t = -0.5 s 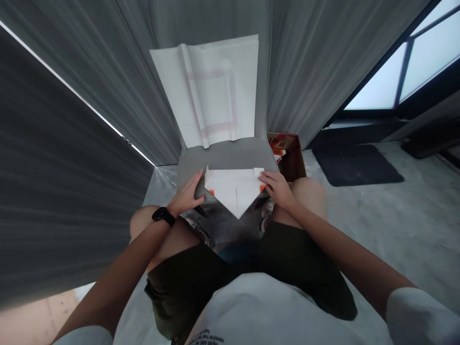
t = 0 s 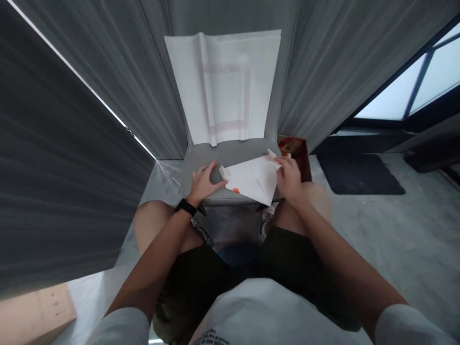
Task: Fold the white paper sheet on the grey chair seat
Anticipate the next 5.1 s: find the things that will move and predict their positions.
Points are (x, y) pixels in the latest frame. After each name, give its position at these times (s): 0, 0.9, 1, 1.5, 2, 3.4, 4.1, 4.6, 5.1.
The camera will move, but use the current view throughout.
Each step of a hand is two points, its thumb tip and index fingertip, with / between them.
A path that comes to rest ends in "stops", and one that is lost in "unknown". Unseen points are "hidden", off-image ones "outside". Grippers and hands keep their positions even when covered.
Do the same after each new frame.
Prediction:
folded white paper with orange marks: (254, 178) (252, 177) (252, 177) (252, 177) (255, 175) (257, 176) (245, 173) (243, 172) (240, 175)
left hand: (225, 181)/(216, 160) (224, 180)/(223, 164) (224, 180)/(223, 165) (219, 179)/(221, 165) (217, 178)/(223, 172) (242, 170)/(241, 159) (275, 155)/(263, 152) (272, 160)/(266, 155) (270, 160)/(268, 155)
right hand: (277, 169)/(270, 157) (227, 182)/(222, 176) (228, 182)/(222, 178) (223, 179)/(218, 173) (225, 174)/(224, 169) (284, 158)/(281, 153) (276, 161)/(272, 155) (276, 163)/(274, 156) (273, 162)/(268, 160)

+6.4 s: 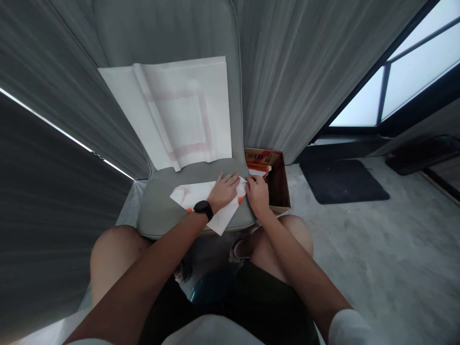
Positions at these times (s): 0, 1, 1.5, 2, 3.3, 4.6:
folded white paper with orange marks: (210, 199) (210, 200) (210, 201) (210, 201) (200, 205) (200, 204)
left hand: (234, 189)/(241, 180) (239, 192)/(243, 181) (242, 197)/(244, 181) (241, 199)/(243, 181) (234, 204)/(233, 183) (232, 188)/(235, 181)
right hand: (248, 184)/(244, 180) (244, 190)/(245, 181) (245, 188)/(245, 179) (240, 197)/(243, 186) (235, 189)/(235, 179) (236, 189)/(236, 181)

